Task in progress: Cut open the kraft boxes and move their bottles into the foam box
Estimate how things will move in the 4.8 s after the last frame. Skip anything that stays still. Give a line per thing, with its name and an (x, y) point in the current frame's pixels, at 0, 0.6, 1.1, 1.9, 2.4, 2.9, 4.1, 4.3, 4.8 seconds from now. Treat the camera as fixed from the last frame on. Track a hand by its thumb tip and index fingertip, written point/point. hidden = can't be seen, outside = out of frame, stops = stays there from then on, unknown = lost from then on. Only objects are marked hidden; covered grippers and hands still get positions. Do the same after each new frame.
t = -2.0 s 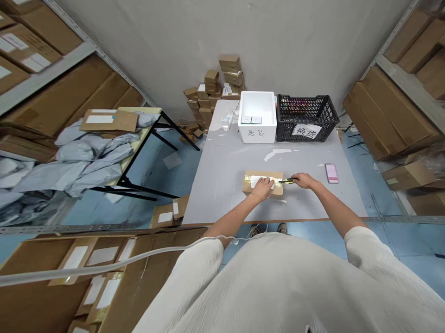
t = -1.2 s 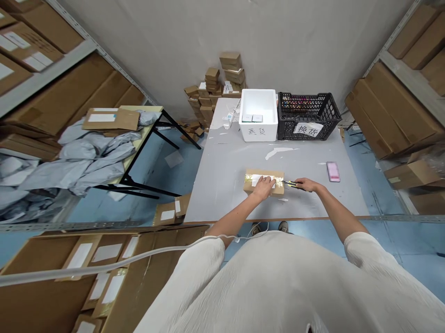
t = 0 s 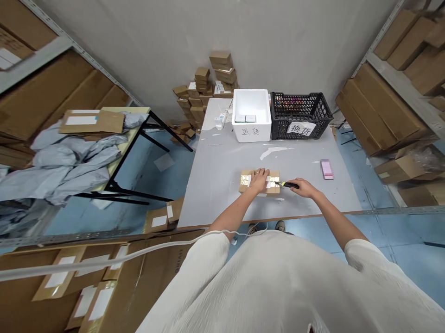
small kraft box with white labels: (259, 181) (260, 181) (260, 182) (260, 182) (267, 189) (266, 178) (268, 178) (268, 177) (266, 175)
yellow and black utility knife: (289, 185) (288, 185) (294, 177) (279, 179) (287, 174) (285, 179) (286, 170) (280, 173) (267, 173)
left hand: (265, 182)/(270, 172) (267, 183)/(270, 170) (267, 183)/(270, 171) (255, 194)/(247, 177) (258, 183)/(252, 177) (256, 191)/(248, 176) (255, 186)/(253, 175) (253, 188)/(258, 179) (254, 192)/(259, 178)
right hand: (291, 188)/(286, 183) (290, 188)/(286, 182) (294, 182)/(293, 176) (279, 185)/(278, 181) (285, 178)/(286, 175) (283, 183)/(284, 182) (286, 173)/(285, 171) (282, 176)/(281, 175) (270, 175)/(266, 174)

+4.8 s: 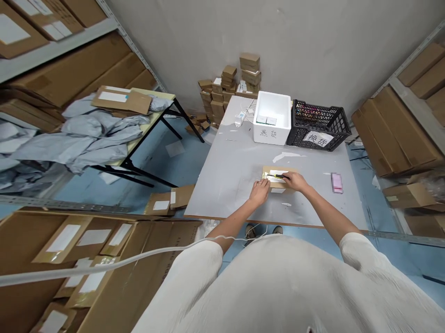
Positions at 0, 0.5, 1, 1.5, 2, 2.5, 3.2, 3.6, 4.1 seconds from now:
yellow and black utility knife: (282, 177) (278, 174) (278, 174) (286, 176) (306, 177) (313, 178) (306, 178) (306, 180) (312, 181)
left hand: (266, 193)/(273, 180) (267, 193)/(273, 181) (266, 192)/(272, 181) (269, 189)/(272, 179) (270, 189)/(271, 179) (283, 189)/(286, 178) (283, 190)/(287, 180) (283, 191)/(287, 181) (286, 186)/(288, 177)
right hand: (284, 179)/(280, 177) (279, 177)/(276, 176) (281, 175)/(279, 177) (293, 177)/(289, 177) (317, 178)/(310, 179) (320, 182)/(317, 180) (312, 178)/(307, 177) (311, 180)/(306, 181) (314, 183)/(313, 185)

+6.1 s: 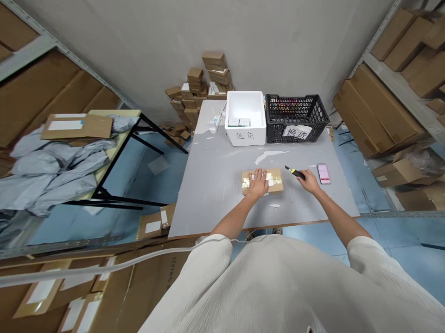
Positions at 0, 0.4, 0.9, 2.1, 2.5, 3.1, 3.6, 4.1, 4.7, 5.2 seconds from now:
yellow and black utility knife: (296, 173) (267, 170) (272, 173) (286, 173) (283, 179) (290, 184) (291, 187) (297, 192) (297, 195) (289, 186)
left hand: (267, 181)/(266, 171) (261, 194)/(261, 180) (251, 186)/(250, 178) (264, 195)/(270, 181) (269, 197)/(272, 186) (269, 199)/(272, 188) (269, 200)/(272, 189) (269, 201)/(272, 189) (270, 201)/(273, 188) (267, 185)/(269, 178)
right hand: (298, 177)/(297, 172) (271, 174)/(270, 171) (273, 177)/(274, 176) (285, 177)/(287, 177) (283, 181)/(284, 185) (293, 184)/(291, 184) (291, 188)/(291, 189) (293, 195)/(296, 195) (292, 196)/(296, 196) (293, 189)/(291, 189)

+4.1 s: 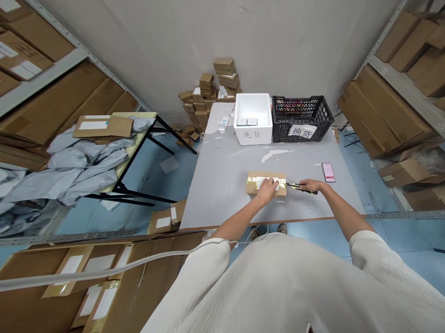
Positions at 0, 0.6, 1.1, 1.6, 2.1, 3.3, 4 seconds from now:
yellow and black utility knife: (301, 188) (302, 193) (294, 183) (294, 187) (292, 188) (296, 178) (307, 181)
left hand: (274, 196)/(277, 185) (275, 196)/(278, 183) (272, 180)/(274, 174) (273, 184)/(275, 175) (274, 183)/(278, 173) (268, 188)/(264, 175) (264, 196)/(259, 182)
right hand: (297, 190)/(300, 191) (297, 191)/(300, 192) (298, 184)/(295, 184) (298, 191)/(293, 185) (297, 191)/(292, 186) (295, 184)/(296, 180) (303, 191)/(307, 189)

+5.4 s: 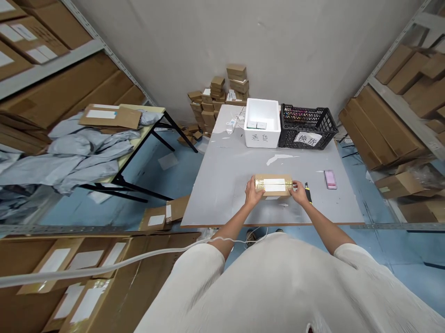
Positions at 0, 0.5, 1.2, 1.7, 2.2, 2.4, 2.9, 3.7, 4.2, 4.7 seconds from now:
left hand: (263, 191)/(254, 175) (263, 191)/(255, 176) (260, 185)/(259, 186) (262, 201)/(269, 192) (258, 199)/(257, 186) (259, 198)/(259, 178) (259, 200)/(261, 173) stops
right hand: (290, 189)/(291, 183) (289, 179)/(288, 171) (282, 175)/(281, 175) (280, 184)/(282, 173) (281, 185)/(282, 173) (282, 186)/(282, 173) (298, 184)/(297, 173) (281, 183)/(281, 177) (263, 189)/(263, 185) (264, 192)/(262, 183)

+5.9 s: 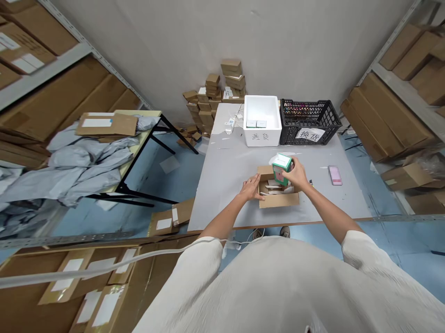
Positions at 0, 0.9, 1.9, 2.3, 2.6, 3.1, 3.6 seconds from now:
small kraft box with white labels: (278, 186) (278, 184) (277, 184) (277, 183) (274, 176) (264, 155) (254, 153)
green and white product box: (282, 169) (317, 170) (310, 179) stops
left hand: (265, 200)/(261, 173) (265, 199)/(261, 173) (260, 190)/(249, 173) (266, 209)/(267, 188) (262, 199)/(264, 183) (252, 175)/(253, 161) (244, 173)/(244, 160)
right hand: (282, 171)/(286, 160) (318, 168)/(325, 162) (299, 186)/(294, 183) (292, 187)/(289, 189) (288, 180)/(288, 184) (279, 162)/(277, 164) (265, 158)/(266, 161)

